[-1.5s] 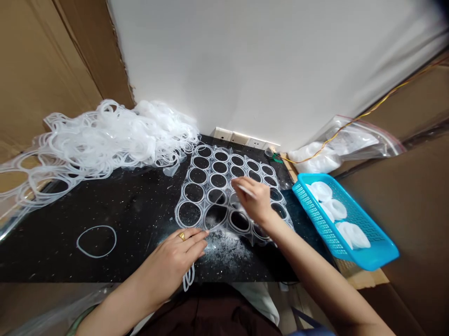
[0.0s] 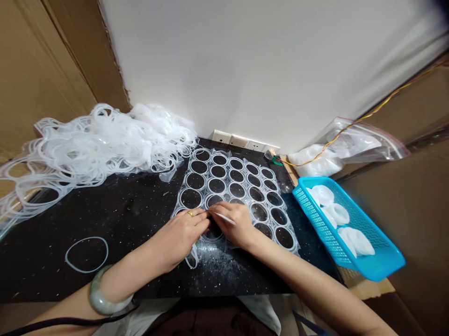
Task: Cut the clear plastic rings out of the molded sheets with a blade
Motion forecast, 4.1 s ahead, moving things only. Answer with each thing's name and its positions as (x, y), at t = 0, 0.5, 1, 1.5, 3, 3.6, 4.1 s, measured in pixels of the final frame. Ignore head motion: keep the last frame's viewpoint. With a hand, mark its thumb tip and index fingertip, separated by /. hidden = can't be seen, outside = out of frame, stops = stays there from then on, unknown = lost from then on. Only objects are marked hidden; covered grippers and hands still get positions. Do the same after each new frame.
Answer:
slim metal blade: (224, 217) (255, 168) (263, 169) (243, 210) (230, 177) (231, 178) (231, 182)
small bunch of clear plastic rings: (192, 257) (190, 257) (193, 256) (195, 254) (194, 207) (195, 210) (195, 211)
right hand: (213, 212)/(208, 214) (242, 169)/(238, 170) (241, 175)/(239, 175) (219, 232)/(215, 230) (215, 187)/(216, 188) stops

